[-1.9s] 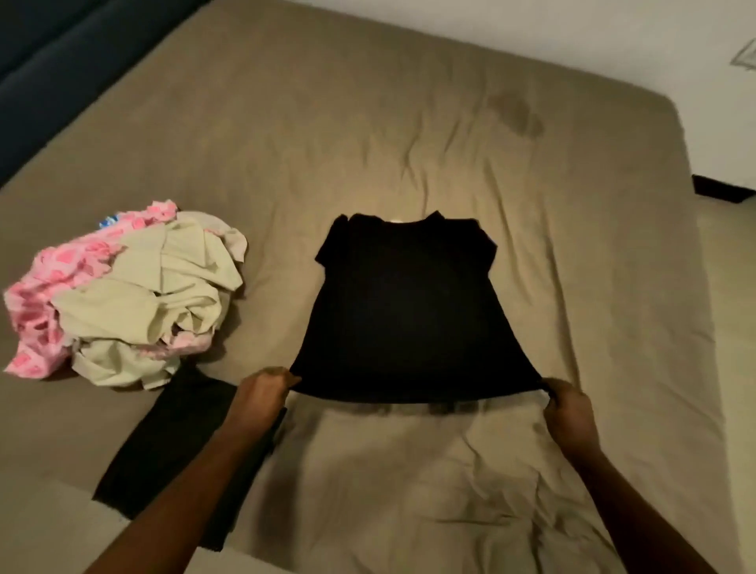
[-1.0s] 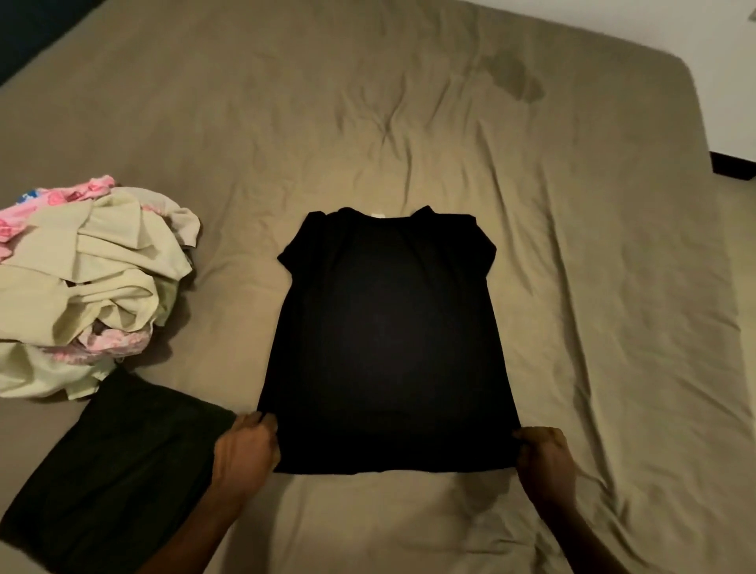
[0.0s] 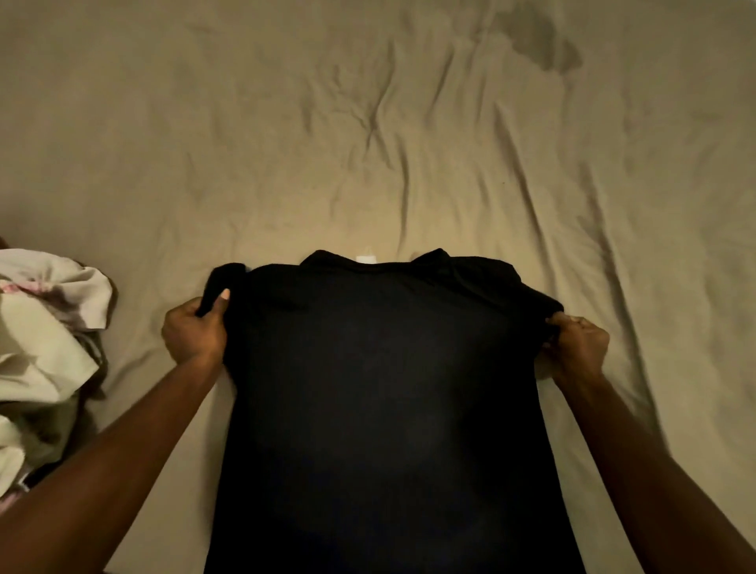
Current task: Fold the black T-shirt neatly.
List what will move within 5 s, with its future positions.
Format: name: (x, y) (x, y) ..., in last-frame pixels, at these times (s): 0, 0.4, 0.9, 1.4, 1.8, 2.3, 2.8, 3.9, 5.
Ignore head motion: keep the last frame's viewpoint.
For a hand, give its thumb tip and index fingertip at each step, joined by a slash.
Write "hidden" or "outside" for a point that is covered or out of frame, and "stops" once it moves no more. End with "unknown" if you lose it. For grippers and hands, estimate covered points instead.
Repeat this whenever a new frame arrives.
black T-shirt with white lettering: (384, 426) (382, 418) (383, 409) (395, 405) (398, 401) (403, 403) (393, 397) (352, 422) (326, 434)
left hand: (227, 291)/(219, 324) (216, 302)/(188, 282) (502, 260)/(475, 260) (529, 265)/(516, 276) (548, 254)/(550, 259) (579, 276)/(552, 258) (544, 272)/(533, 265) (217, 315)/(206, 343) (201, 381)/(189, 376)
right hand: (550, 323)/(553, 326) (537, 303)/(532, 299) (524, 328)/(521, 309) (536, 330)/(540, 316) (537, 326)/(537, 315) (533, 323)/(535, 331) (544, 336)/(561, 342) (265, 281)/(259, 272) (201, 307)/(213, 285)

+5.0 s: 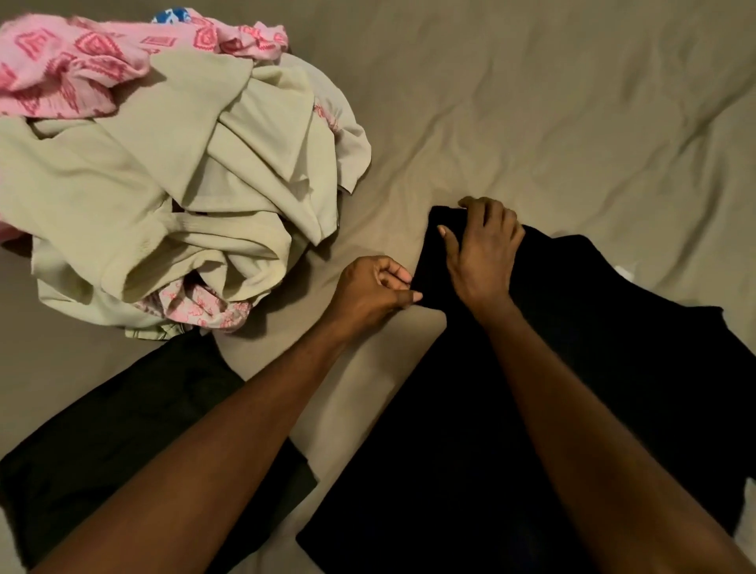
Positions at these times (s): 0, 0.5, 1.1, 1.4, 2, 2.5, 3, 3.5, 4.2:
black T-shirt with white lettering: (520, 426) (577, 466) (591, 500) (575, 481) (567, 530) (606, 514) (604, 512) (608, 507) (597, 469)
left hand: (421, 299)/(408, 286) (418, 451)/(378, 398) (360, 442)/(357, 439) (378, 446)/(361, 450) (418, 503)/(406, 490) outside/(522, 567) outside outside/(509, 572) (619, 259)/(599, 256)
right hand: (448, 227)/(467, 211) (502, 497)/(548, 471) (504, 468)/(551, 441) (441, 310)/(471, 265) (538, 280)/(535, 276) (620, 361)/(643, 350) (671, 366)/(688, 375) (672, 365)/(703, 361) (689, 361)/(696, 364)

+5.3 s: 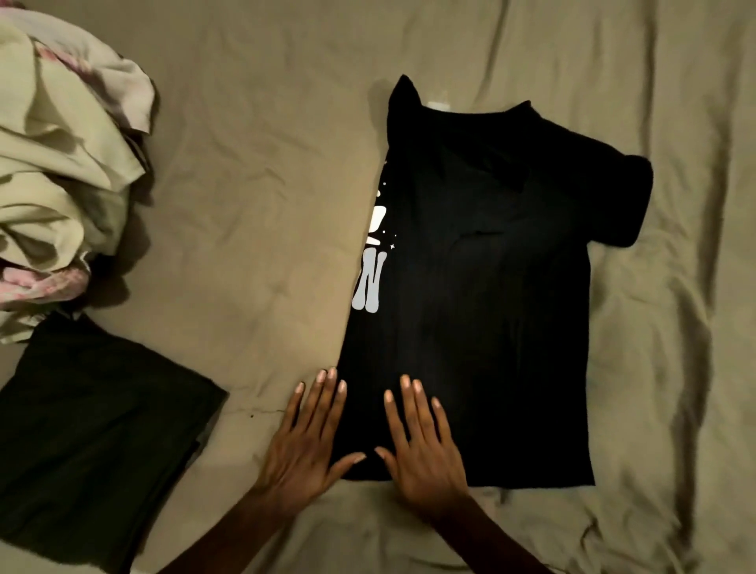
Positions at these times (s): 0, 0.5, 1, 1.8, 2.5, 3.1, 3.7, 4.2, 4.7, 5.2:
black T-shirt with white lettering: (472, 290) (471, 299) (463, 306) (461, 297) (436, 294) (441, 289) (449, 266) (442, 239) (418, 350) (415, 387)
left hand: (361, 445)/(336, 384) (430, 425)/(404, 367) (529, 416)/(517, 409) (515, 415)/(512, 414) (410, 443)/(411, 434) (321, 425)/(343, 394) (367, 349)/(366, 347) (360, 299)/(367, 295) (335, 416)/(345, 394) (326, 394)/(323, 370)
right hand: (381, 441)/(394, 392) (562, 436)/(593, 421) (540, 469)/(527, 447) (606, 199)/(605, 175) (449, 359)/(476, 319) (514, 485)/(518, 437) (513, 352)/(511, 361) (504, 317)/(507, 330) (477, 457)/(469, 457) (480, 443)/(481, 440)

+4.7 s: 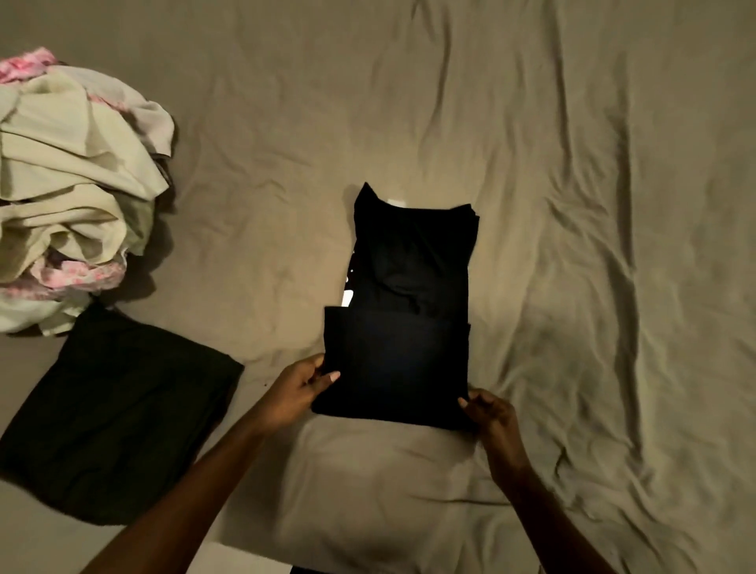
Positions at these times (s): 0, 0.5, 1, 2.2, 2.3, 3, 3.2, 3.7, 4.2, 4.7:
black T-shirt with white lettering: (404, 317) (404, 349) (404, 347) (418, 261) (420, 260) (417, 285) (415, 281) (413, 274) (413, 272) (416, 282)
left hand: (339, 374)/(346, 359) (330, 355)/(327, 336) (328, 353)/(328, 347) (370, 242)/(373, 254) (369, 244)/(374, 253) (361, 289)/(361, 287) (357, 282)/(351, 273) (406, 283)/(392, 242) (408, 283)/(392, 241) (382, 276)/(360, 240)
right hand: (460, 403)/(454, 404) (460, 388)/(462, 386) (468, 379)/(478, 384) (466, 278)/(461, 275) (469, 281)/(463, 276) (475, 303)/(473, 301) (474, 299)/(489, 288) (418, 278)/(438, 244) (419, 275)/(437, 242) (459, 280)/(483, 256)

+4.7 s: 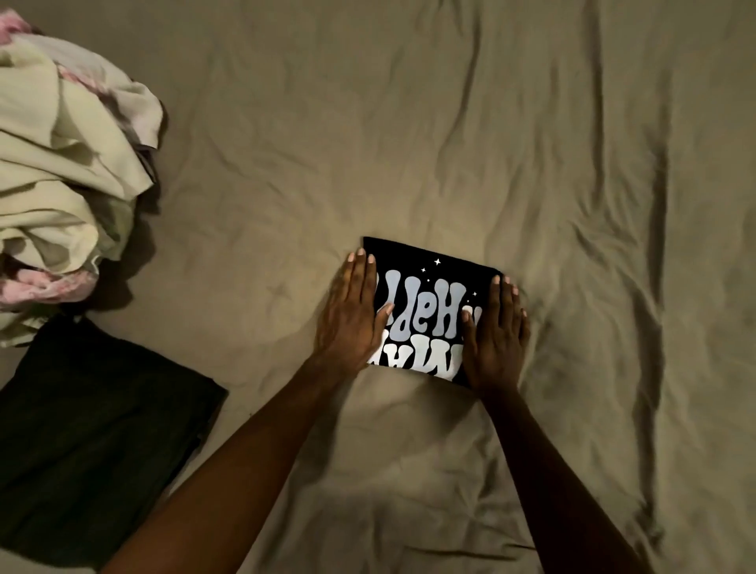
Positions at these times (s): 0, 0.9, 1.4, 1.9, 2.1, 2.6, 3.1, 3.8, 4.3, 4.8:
black T-shirt with white lettering: (428, 316) (413, 343) (316, 441) (289, 454) (286, 463) (293, 457) (291, 464) (282, 440) stops
pink diamond-patterned pants: (12, 24) (12, 24) (12, 24) (12, 24) (12, 24) (12, 24) (12, 24) (12, 24) (12, 24) outside
left hand: (388, 300)/(366, 258) (340, 343)/(344, 330) (209, 538)/(209, 506) outside/(180, 553) outside (169, 569)/outside (223, 530)/(162, 518) (106, 432)/(67, 421) outside outside
right hand: (472, 310)/(501, 284) (460, 336)/(432, 338) (320, 425)/(317, 410) (251, 437)/(237, 416) (272, 419)/(256, 410) (270, 410)/(262, 415) (227, 473)/(220, 419) (153, 388)/(151, 349) outside outside

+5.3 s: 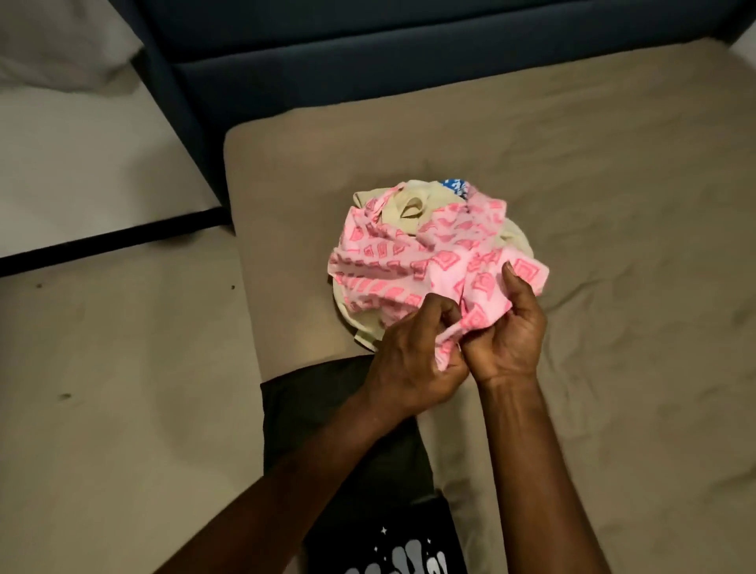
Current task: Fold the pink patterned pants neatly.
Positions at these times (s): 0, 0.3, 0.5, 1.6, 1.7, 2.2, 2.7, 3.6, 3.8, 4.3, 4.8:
pink diamond-patterned pants: (431, 266) (497, 382) (568, 531) hidden hidden outside hidden outside outside outside outside
left hand: (466, 350)/(452, 315) (570, 459)/(534, 397) outside unknown
right hand: (493, 264)/(476, 248) (587, 454)/(579, 361) outside/(750, 520) unknown

